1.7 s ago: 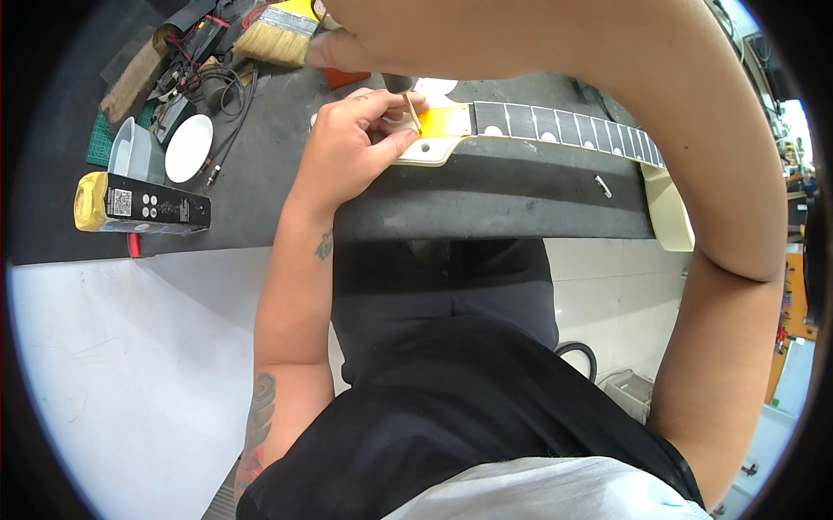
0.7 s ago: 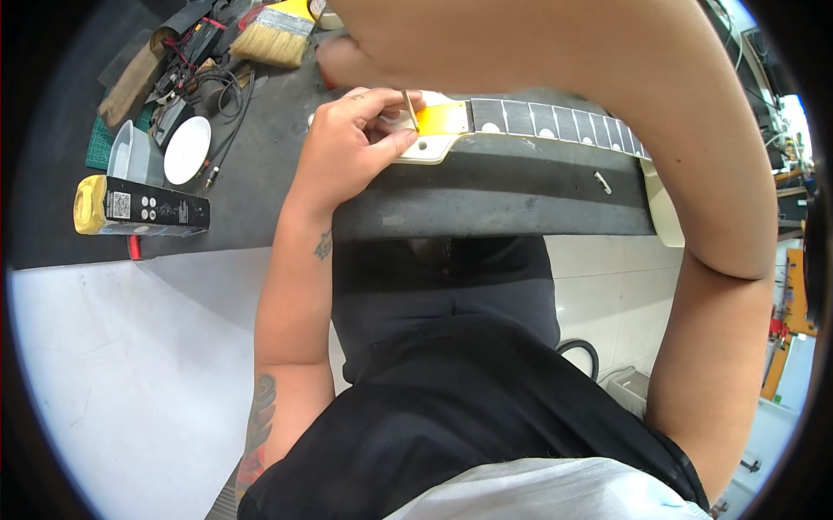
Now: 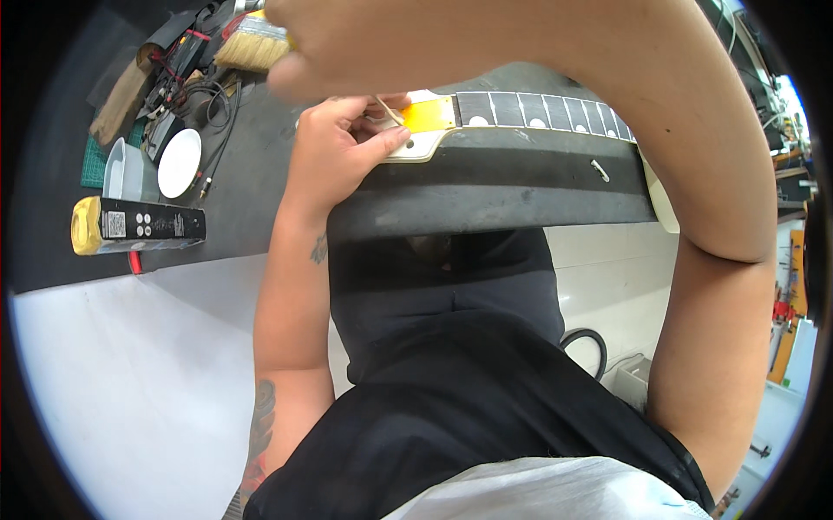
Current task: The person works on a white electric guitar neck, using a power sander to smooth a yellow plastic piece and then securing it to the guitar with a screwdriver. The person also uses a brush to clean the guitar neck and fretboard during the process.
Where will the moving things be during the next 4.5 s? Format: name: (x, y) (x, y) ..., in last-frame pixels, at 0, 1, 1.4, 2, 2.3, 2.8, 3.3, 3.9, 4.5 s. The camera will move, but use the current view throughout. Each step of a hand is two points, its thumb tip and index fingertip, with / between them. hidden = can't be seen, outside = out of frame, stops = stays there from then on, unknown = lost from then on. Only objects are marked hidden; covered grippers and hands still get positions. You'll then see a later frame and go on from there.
yellow and black screwdriver: (384, 105) (317, 112) (299, 134) (286, 118) (311, 78) (299, 76) (288, 70) (285, 70) hidden
left hand: (398, 131)/(400, 98) (369, 189)/(354, 153) (384, 198)/(369, 153) (377, 168)/(380, 139) (397, 153)/(390, 122) (398, 143)/(391, 115) (390, 151)/(381, 130) (390, 150)/(382, 131) (402, 143)/(404, 107)
right hand: outside outside outside outside outside outside outside outside (707, 2)/outside

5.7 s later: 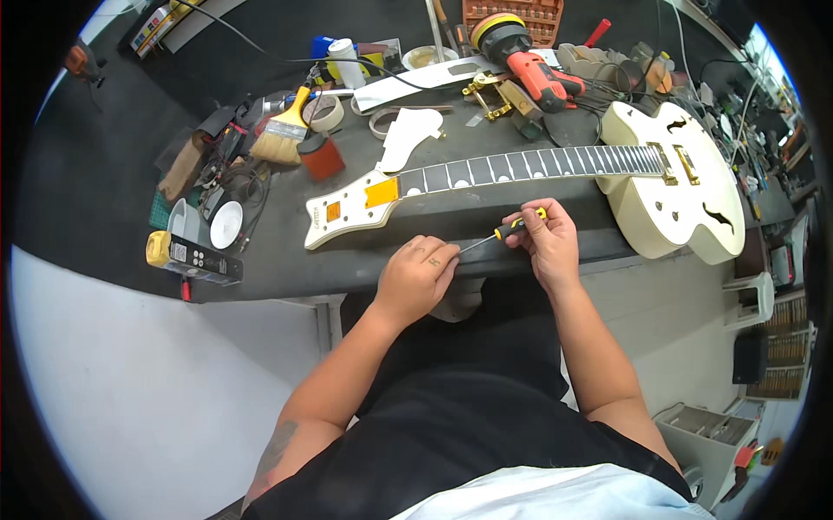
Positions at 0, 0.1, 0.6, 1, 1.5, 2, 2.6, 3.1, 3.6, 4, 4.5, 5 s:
yellow and black screwdriver: (505, 230) (500, 230) (511, 221) (516, 214) (520, 214) (502, 217) (489, 221) (479, 227) stops
yellow-handled paintbrush: (286, 127) (286, 127) (286, 127) (286, 127) (286, 127) (286, 127) (286, 127) (286, 127) (286, 127) (286, 127) (288, 119) (240, 154)
left hand: (453, 259)/(456, 250) (449, 254)/(449, 245) (447, 251)/(451, 243) (443, 246)/(445, 238) (453, 258)/(450, 238) (442, 261)/(442, 252) (442, 263)/(443, 256) (442, 262)/(445, 254) (446, 267)/(442, 259) (282, 108)/(283, 108) (284, 131)/(272, 115) (243, 153)/(222, 150)
right hand: (526, 208)/(524, 208) (522, 213)/(522, 208) (539, 204)/(534, 198) (547, 198)/(540, 193) (548, 199)/(541, 194) (529, 208)/(524, 199) (508, 224)/(509, 214) (496, 237)/(500, 226) (494, 241)/(496, 228) stops

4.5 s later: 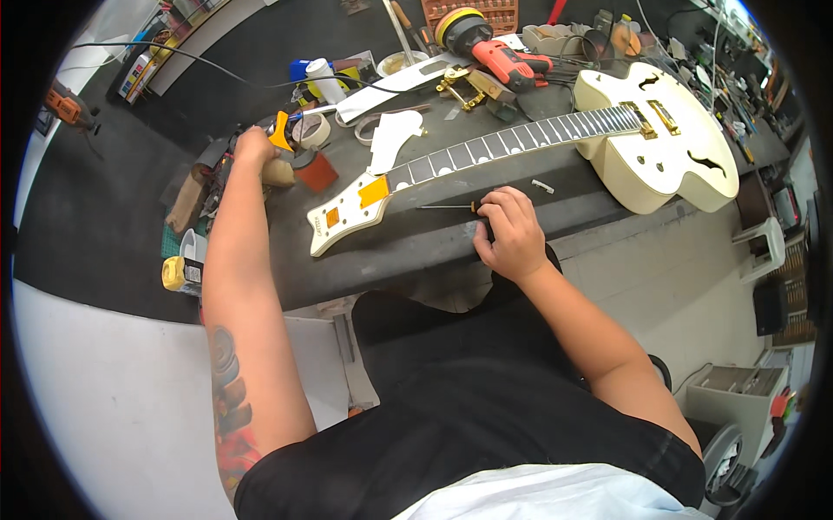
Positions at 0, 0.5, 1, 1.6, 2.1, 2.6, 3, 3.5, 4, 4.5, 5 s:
yellow-handled paintbrush: (280, 140) (240, 178) (337, 128) (454, 77) (530, 64) (605, 60) (652, 119) (616, 77) (670, 90) (680, 116) (584, 40)
left hand: (278, 153)/(264, 139) (242, 177)/(222, 176) (357, 148)/(341, 120) (462, 106)/(449, 69) (534, 93)/(525, 55) (604, 83)/(598, 51) (633, 122)/(638, 90) (617, 90)/(620, 63) (659, 98)/(655, 70) (662, 123)/(667, 103) (586, 63)/(577, 37)
right hand: (487, 222)/(486, 212) (486, 222)/(485, 212) (484, 222)/(485, 211) (483, 225)/(485, 212) (478, 233)/(484, 220) stops

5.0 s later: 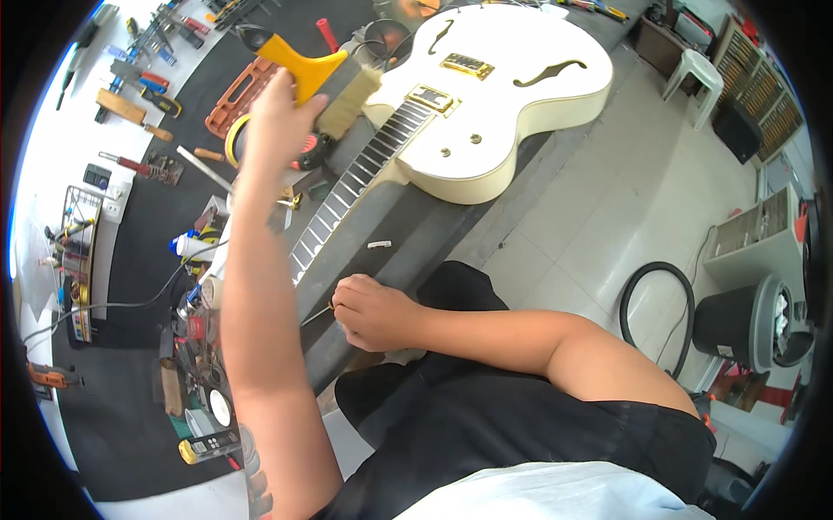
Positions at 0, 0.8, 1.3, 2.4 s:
yellow-handled paintbrush: (321, 75) (341, 105) (222, 227) (262, 411)
left hand: (331, 101)/(313, 79) (346, 118)/(333, 107) (222, 250)/(202, 230) (249, 420)/(243, 414)
right hand: (350, 326)/(345, 318) (350, 323)/(344, 315) (357, 318)/(351, 313) (356, 308)/(349, 305)

